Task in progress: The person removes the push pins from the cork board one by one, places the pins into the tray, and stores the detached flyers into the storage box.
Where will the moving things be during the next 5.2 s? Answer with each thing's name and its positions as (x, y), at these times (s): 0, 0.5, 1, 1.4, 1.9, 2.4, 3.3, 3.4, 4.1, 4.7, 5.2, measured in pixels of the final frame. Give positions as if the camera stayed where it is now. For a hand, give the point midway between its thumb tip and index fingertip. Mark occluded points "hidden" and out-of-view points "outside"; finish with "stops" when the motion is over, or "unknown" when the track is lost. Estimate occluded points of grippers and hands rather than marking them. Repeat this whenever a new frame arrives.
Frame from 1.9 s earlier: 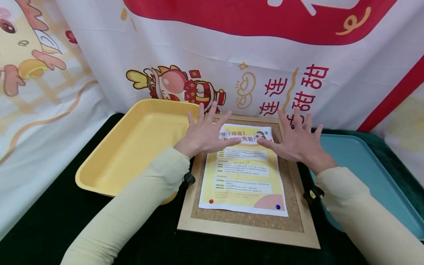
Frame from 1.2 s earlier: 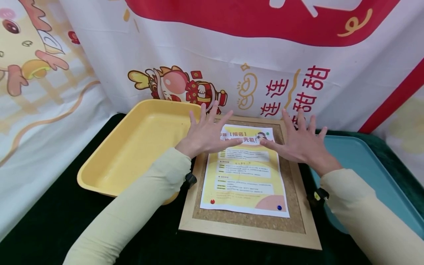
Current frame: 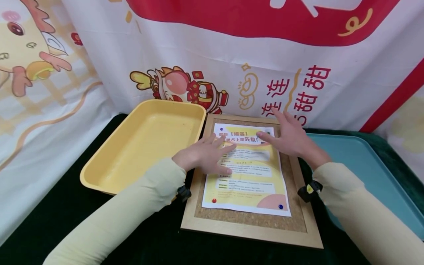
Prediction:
right hand: (261, 120) (249, 116) (239, 113) (233, 117) (229, 120) (224, 123) (221, 130) stops

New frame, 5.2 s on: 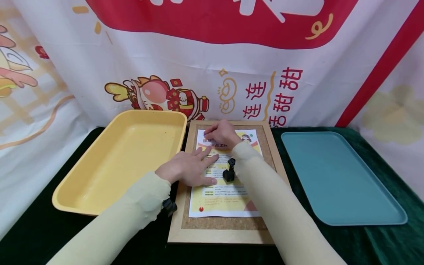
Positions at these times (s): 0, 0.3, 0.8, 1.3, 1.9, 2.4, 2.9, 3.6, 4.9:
purple push pin: (205, 135) (205, 135) (205, 135) (205, 135) (206, 136) (208, 137) (208, 137) (208, 138) (228, 130)
right hand: (202, 136) (202, 136) (202, 136) (203, 137) (204, 137) (205, 136) (205, 137) (207, 139) (226, 130)

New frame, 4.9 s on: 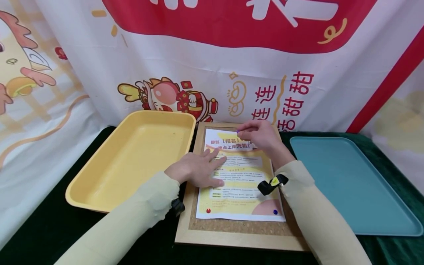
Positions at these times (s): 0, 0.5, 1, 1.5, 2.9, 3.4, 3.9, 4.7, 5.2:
purple push pin: (237, 132) (248, 133) (251, 132) (254, 131) (262, 127) (263, 127) (267, 126) (280, 126) (284, 126)
right hand: (234, 132) (244, 133) (248, 132) (250, 130) (258, 127) (259, 126) (264, 124) (277, 123) (279, 123)

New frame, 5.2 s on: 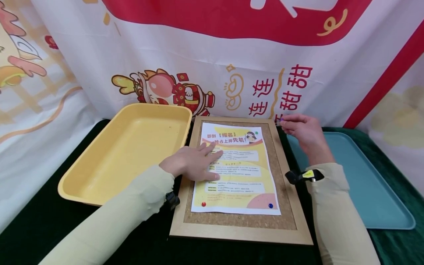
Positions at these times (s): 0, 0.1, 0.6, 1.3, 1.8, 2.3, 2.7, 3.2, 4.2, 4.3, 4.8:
purple push pin: (281, 121) (281, 120) (282, 120) (284, 120) (287, 120) (299, 128) (300, 134) (299, 134) hidden hidden hidden
right hand: (277, 118) (277, 118) (278, 117) (280, 117) (282, 117) (295, 125) (296, 131) (296, 132) (300, 136) stops

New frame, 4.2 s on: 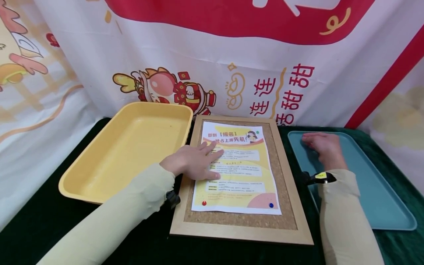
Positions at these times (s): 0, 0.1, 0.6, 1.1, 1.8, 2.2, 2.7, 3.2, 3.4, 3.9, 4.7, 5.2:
right hand: (301, 136) (301, 136) (300, 138) (298, 138) (298, 138) (298, 138) (298, 137) (298, 134) (298, 132) (284, 121) (262, 126) (258, 130)

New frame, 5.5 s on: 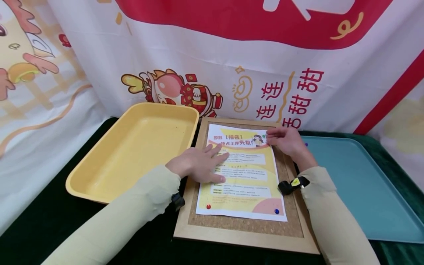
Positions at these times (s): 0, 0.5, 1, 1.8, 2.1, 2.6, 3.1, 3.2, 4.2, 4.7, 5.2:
green push pin: (263, 136) (263, 136) (264, 136) (263, 136) (264, 136) (267, 138) (267, 139) (266, 139) (269, 138) (271, 136) (280, 132)
right hand: (263, 136) (262, 136) (261, 135) (260, 135) (261, 136) (263, 137) (264, 137) (264, 137) (264, 136) (267, 135) (276, 132)

